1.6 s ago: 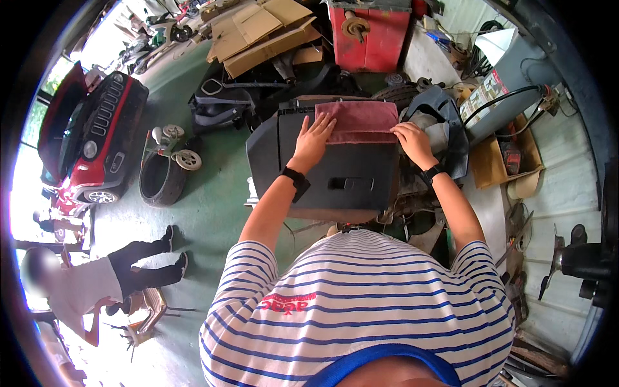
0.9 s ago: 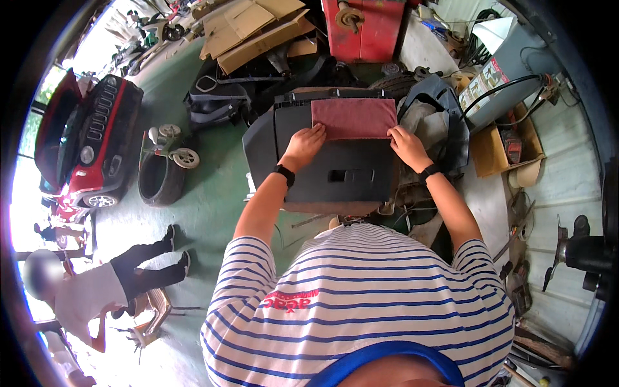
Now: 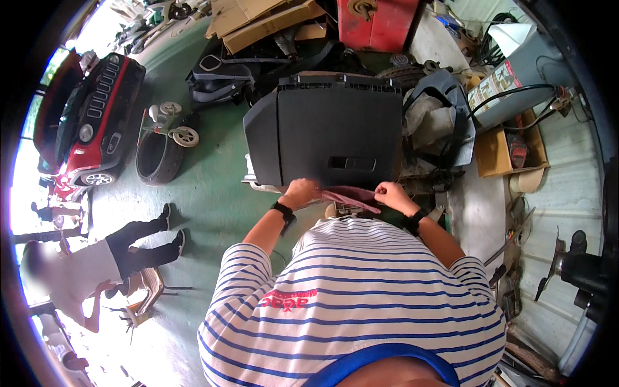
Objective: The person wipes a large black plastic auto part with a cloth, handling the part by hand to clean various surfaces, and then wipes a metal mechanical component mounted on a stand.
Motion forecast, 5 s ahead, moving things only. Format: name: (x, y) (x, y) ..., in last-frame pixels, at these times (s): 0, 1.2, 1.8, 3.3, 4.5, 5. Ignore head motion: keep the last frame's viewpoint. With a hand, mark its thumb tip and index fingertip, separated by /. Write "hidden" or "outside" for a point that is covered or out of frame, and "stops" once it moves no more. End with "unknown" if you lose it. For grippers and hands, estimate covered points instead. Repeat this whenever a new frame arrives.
maroon cloth: (348, 197) (359, 118) (358, 125) (351, 180) (311, 198) (306, 200)
left hand: (320, 194)/(316, 190) (350, 115)/(347, 94) (350, 124)/(346, 104) (340, 183)/(343, 165) (293, 189)/(295, 191) (291, 186)/(295, 190)

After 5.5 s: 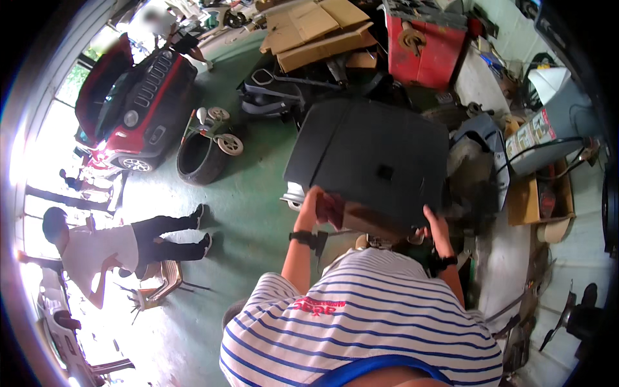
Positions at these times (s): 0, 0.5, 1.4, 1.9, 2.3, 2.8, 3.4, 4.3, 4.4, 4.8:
black plastic glove box: (368, 163) (374, 152) (388, 153) (378, 175) (381, 164) stops
maroon cloth: (330, 209) (324, 197) (340, 198) (320, 202) (329, 174) (328, 176) (336, 200) (372, 195) stops
left hand: (321, 188)/(325, 196) (316, 159)/(323, 174) (323, 156)/(326, 173) (303, 152)/(308, 167) (315, 128)/(318, 145) (311, 134)/(315, 152) (326, 171)/(328, 176) (366, 190)/(367, 177) (371, 192)/(371, 177) (371, 198)/(375, 180)
right hand: (427, 208)/(422, 219) (435, 190)/(429, 204) (465, 177)/(458, 185) (463, 176)/(462, 198) (475, 145)/(466, 168) (473, 157)/(461, 169) (425, 187)/(424, 185) (379, 187)/(369, 173) (381, 187)/(373, 172) (383, 196)/(377, 180)

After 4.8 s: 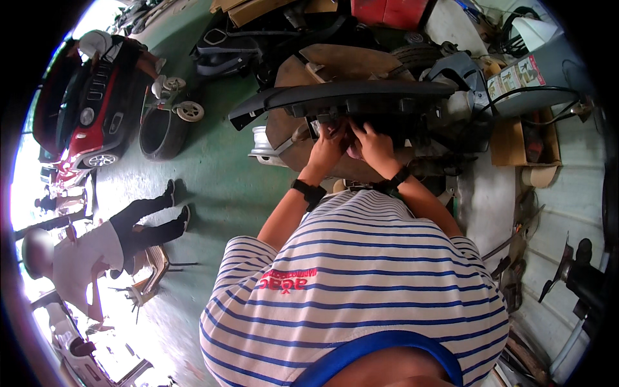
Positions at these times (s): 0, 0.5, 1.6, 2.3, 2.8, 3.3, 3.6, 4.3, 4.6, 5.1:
maroon cloth: (349, 141) (353, 142) (351, 142) (347, 134) (355, 136) hidden hidden hidden (334, 161) (324, 159)
left hand: (345, 142)/(348, 122) (346, 138)/(350, 114) (343, 144)/(340, 118) (343, 136)/(341, 115) (348, 141)/(344, 117) (375, 146)/(374, 117) (397, 145)/(402, 118) (359, 147)/(357, 126) (319, 167)/(325, 156) (301, 166)/(304, 161)
right hand: (358, 138)/(351, 122) (360, 135)/(358, 123) (360, 139)/(354, 117) (356, 140)/(351, 117) (361, 138)/(356, 115) (390, 139)/(384, 115) (411, 142)/(412, 116) (372, 144)/(367, 119) (356, 158)/(342, 151) (360, 152)/(346, 146)

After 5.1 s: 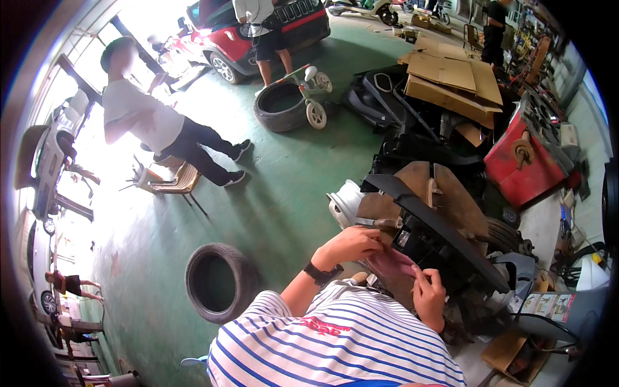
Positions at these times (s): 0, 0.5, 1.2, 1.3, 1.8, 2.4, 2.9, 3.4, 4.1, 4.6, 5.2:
maroon cloth: (392, 263) (447, 241) (438, 239) (438, 240) (438, 238) (437, 235) (438, 230) (420, 253) (448, 222) (440, 227) (432, 225)
left hand: (373, 253)/(378, 251) (426, 250)/(445, 225) (433, 235)/(438, 222) (433, 237)/(439, 222) (430, 239)/(438, 222) (430, 232)/(439, 221) (427, 237)/(438, 220) (401, 261)/(417, 248) (427, 233)/(434, 209) (420, 231)/(430, 213) (399, 245)/(414, 231)
right hand: (417, 280)/(414, 269) (441, 260)/(460, 234) (431, 246)/(451, 223) (433, 244)/(453, 218) (436, 246)/(449, 221) (435, 240)/(447, 223) (428, 243)/(441, 226) (412, 275)/(424, 259) (447, 243)/(459, 230) (442, 241)/(453, 230) (430, 256)/(432, 240)

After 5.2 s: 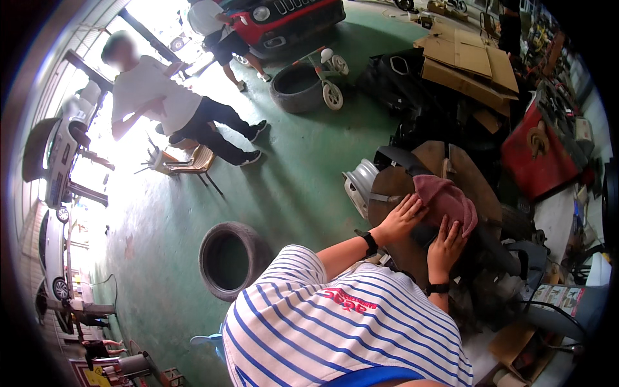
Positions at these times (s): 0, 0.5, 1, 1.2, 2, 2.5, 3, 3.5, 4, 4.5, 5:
maroon cloth: (445, 202) (443, 201) (424, 245) (414, 256) (397, 268) (433, 238) (442, 246) (424, 275) (432, 254) (417, 256) (438, 254)
left hand: (412, 222)/(427, 208) (416, 219)/(423, 202) (408, 223)/(413, 219) (401, 232)/(402, 234) (393, 243)/(384, 243) (419, 235)/(423, 229) (433, 247)/(435, 243) (428, 269)/(429, 265) (414, 255)/(417, 246) (410, 235)/(407, 227) (435, 234)/(430, 235)
right hand: (442, 234)/(445, 217) (439, 240)/(441, 220) (431, 257)/(440, 243) (425, 268)/(433, 258) (417, 270)/(415, 266) (452, 258)/(451, 254) (441, 276)/(438, 272) (431, 282)/(437, 269) (421, 259)/(429, 246) (427, 266)/(430, 270) (445, 275)/(440, 274)

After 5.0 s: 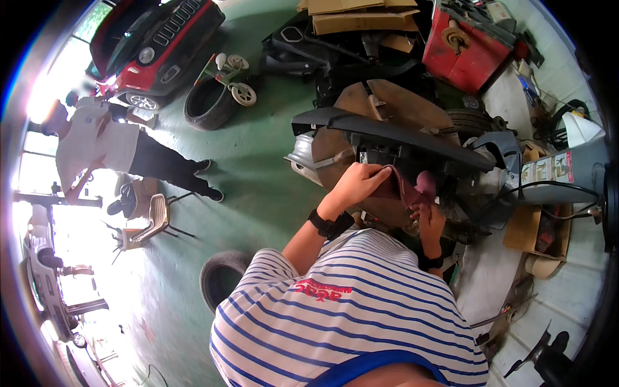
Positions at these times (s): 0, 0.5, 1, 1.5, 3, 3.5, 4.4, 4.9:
maroon cloth: (404, 188) (397, 205) (427, 200) (443, 175) (432, 147) (432, 153) (436, 151) (426, 161)
left hand: (389, 171)/(386, 174) (410, 188)/(398, 192) (421, 217)/(427, 213) (405, 133)/(398, 145) (428, 156)/(424, 140) (430, 156)/(426, 141) (430, 178)/(435, 153) (421, 182)/(426, 163)
right hand: (423, 203)/(418, 204) (389, 222)/(387, 215) (416, 212)/(422, 202) (465, 185)/(476, 176) (448, 139)/(450, 152) (448, 140)/(450, 151) (456, 158)/(455, 162) (447, 170)/(445, 172)

